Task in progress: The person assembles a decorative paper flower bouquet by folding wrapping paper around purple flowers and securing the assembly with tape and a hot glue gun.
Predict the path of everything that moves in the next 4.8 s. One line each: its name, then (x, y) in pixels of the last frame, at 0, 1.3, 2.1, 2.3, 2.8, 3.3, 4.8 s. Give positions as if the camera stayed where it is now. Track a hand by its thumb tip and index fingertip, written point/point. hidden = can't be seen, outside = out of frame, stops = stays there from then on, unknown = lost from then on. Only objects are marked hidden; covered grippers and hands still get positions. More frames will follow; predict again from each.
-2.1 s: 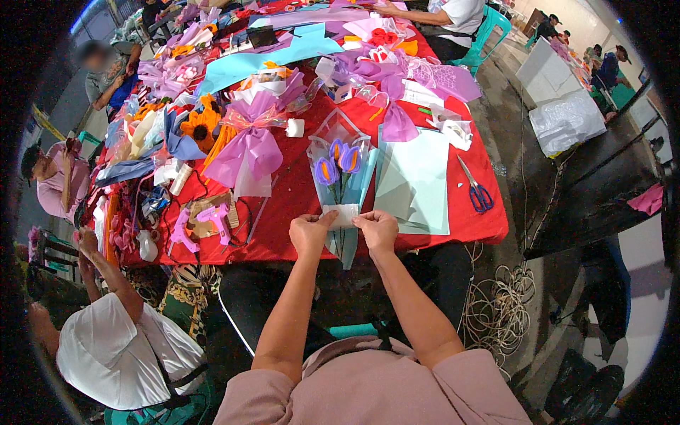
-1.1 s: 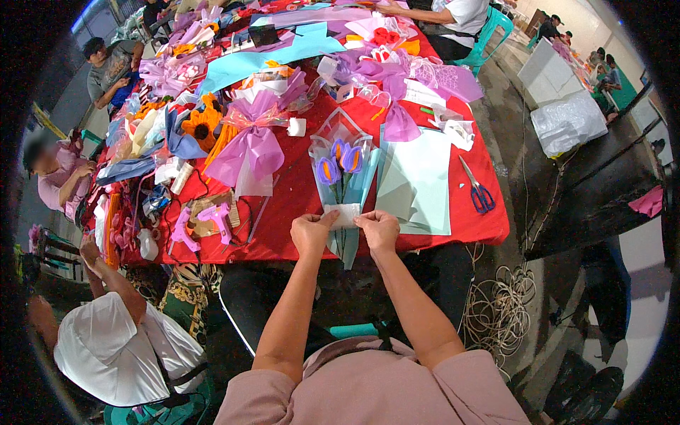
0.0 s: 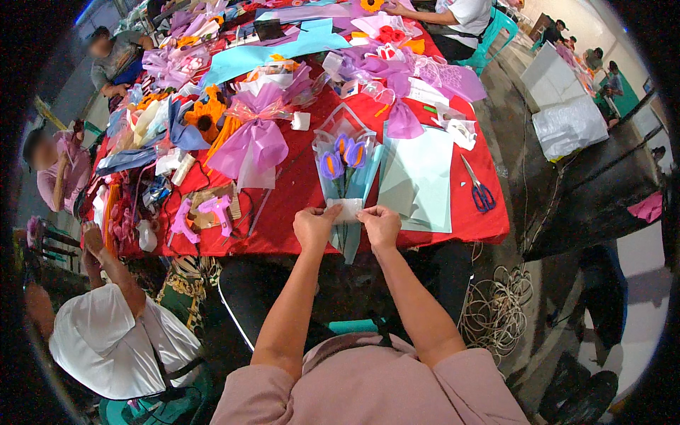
left hand: (339, 208)/(324, 216) (338, 209)/(323, 209) (338, 211)/(326, 210) (338, 212)/(324, 211) (337, 214)/(323, 213) (344, 223)/(338, 194) (347, 224)/(348, 203)
right hand: (359, 213)/(363, 215) (361, 209)/(367, 209) (362, 213)/(368, 213) (361, 214)/(366, 214) (359, 218)/(366, 212) (367, 227)/(367, 190) (361, 220)/(358, 204)

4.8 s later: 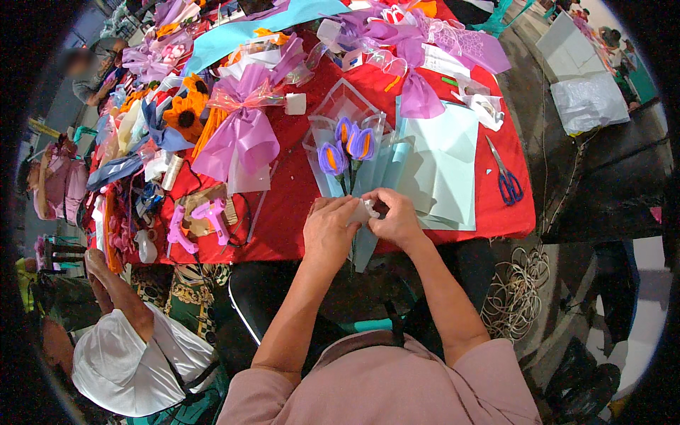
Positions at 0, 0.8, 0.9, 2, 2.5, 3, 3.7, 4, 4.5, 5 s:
white tape strip: (363, 210) (366, 211) (366, 211) (372, 216) (371, 219) (369, 220) (337, 224) (331, 218) (319, 220) (333, 287)
left hand: (356, 225)/(356, 201) (356, 224)/(356, 200) (356, 224)/(356, 200) (357, 222)/(357, 198) (355, 222)/(355, 197) (353, 223)/(353, 196) (343, 211)/(346, 199) (322, 215)/(325, 204) (299, 222)/(302, 210) (321, 294)/(324, 278)
right hand: (372, 217)/(368, 199) (372, 218)/(372, 203) (371, 217)/(372, 203) (378, 222)/(387, 219) (371, 224)/(374, 216) (362, 228)/(369, 226) (350, 187)/(351, 192) (351, 184)/(352, 192) (353, 180)/(351, 189) (352, 194)/(347, 201)

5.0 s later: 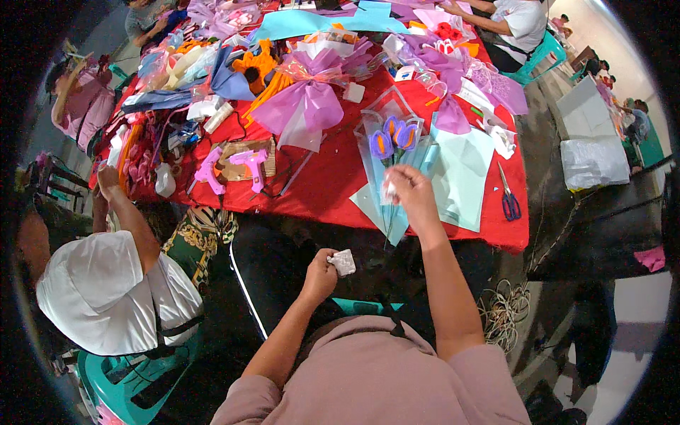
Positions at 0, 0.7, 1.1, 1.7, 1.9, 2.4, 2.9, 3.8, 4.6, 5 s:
left hand: (330, 267)/(336, 253) (349, 258)/(334, 238) (332, 235)/(314, 217) (318, 235)/(312, 225) (319, 234)/(313, 229) (320, 234)/(314, 225) (325, 250)/(320, 246) (325, 247)/(322, 226) (383, 204)/(387, 193) (383, 202)/(389, 193)
right hand: (391, 172)/(384, 178) (352, 253)/(342, 256) (412, 234)/(413, 231) (398, 205)/(398, 201) (396, 205)/(397, 202) (399, 203)/(401, 199) (403, 201)/(404, 190) (349, 275)/(352, 265) (397, 205)/(396, 203) (394, 207)/(395, 202)

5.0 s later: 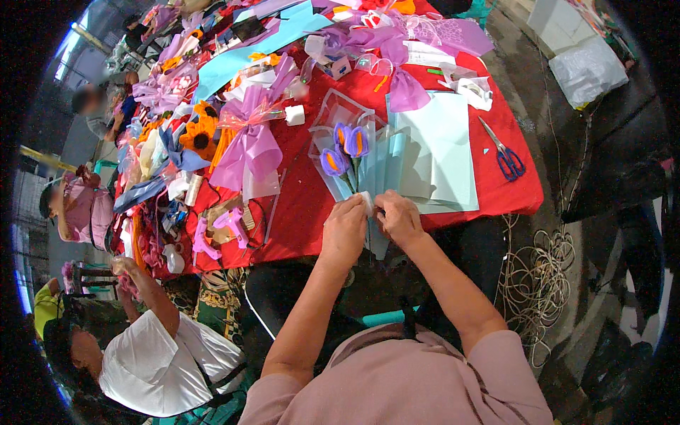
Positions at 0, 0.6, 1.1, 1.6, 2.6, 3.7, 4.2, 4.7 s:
left hand: (362, 215)/(364, 204) (363, 215)/(365, 205) (364, 216)/(367, 206) (364, 214)/(367, 204) (366, 211)/(364, 199) (364, 214)/(362, 190) (364, 214)/(362, 188) (361, 212)/(358, 185)
right hand: (380, 212)/(379, 207) (377, 204)/(376, 200) (376, 209)/(380, 205) (375, 205)/(381, 201) (406, 219)/(403, 207) (392, 208)/(401, 209) stops

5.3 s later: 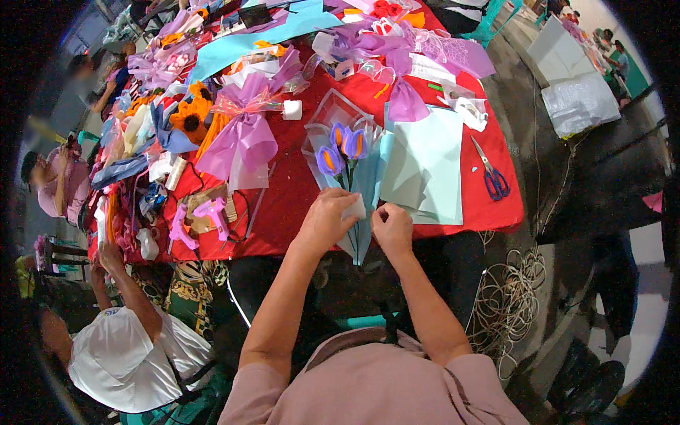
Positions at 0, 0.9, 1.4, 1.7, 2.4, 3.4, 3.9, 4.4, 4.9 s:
right hand: (373, 212)/(378, 215) (382, 200)/(387, 206) (372, 198)/(378, 204) (368, 206)/(371, 212) (373, 206)/(375, 210) (368, 207)/(370, 210) stops

